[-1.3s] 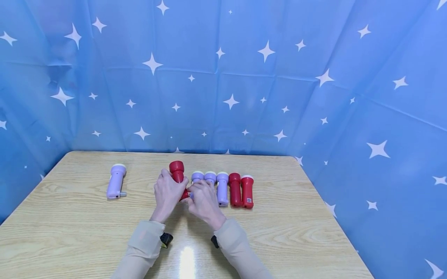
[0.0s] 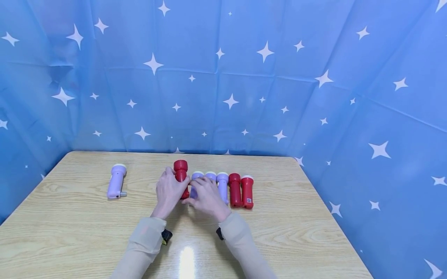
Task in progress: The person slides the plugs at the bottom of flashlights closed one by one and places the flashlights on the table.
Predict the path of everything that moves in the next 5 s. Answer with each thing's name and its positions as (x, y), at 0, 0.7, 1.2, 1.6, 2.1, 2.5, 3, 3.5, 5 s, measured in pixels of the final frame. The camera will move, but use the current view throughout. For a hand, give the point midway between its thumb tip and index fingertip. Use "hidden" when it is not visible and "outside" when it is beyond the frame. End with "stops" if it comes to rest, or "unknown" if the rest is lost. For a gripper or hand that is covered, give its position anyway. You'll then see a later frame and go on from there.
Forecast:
left hand: (186, 176) (189, 182) (190, 184) (189, 183) (182, 181) (157, 171) (126, 174) (121, 181) (127, 186)
right hand: (190, 192) (199, 192) stops

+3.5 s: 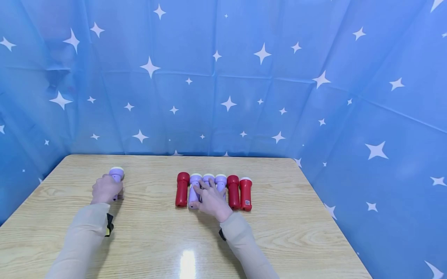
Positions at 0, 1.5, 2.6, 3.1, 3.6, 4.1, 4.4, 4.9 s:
lavender flashlight: (115, 184) (119, 189) (134, 196) (137, 196) (142, 198) (151, 199) (154, 200) (161, 197)
left hand: (118, 184) (124, 189) (138, 193) (142, 193) (147, 194) (155, 196) (158, 195) (166, 194)
right hand: (197, 195) (197, 196) (197, 196) (197, 196) (197, 196) (194, 199) (189, 204) (184, 207)

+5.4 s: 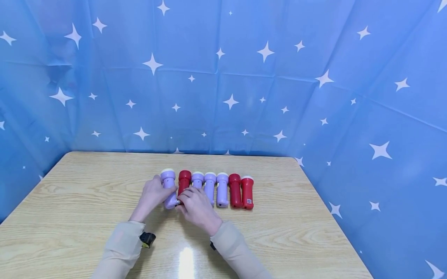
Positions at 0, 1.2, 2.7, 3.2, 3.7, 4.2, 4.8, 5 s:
lavender flashlight: (169, 189) (174, 183) stops
left hand: (174, 187) (179, 181) stops
right hand: (182, 203) (187, 196) (189, 197) (188, 197) (189, 198) (189, 198) (185, 202) (183, 200)

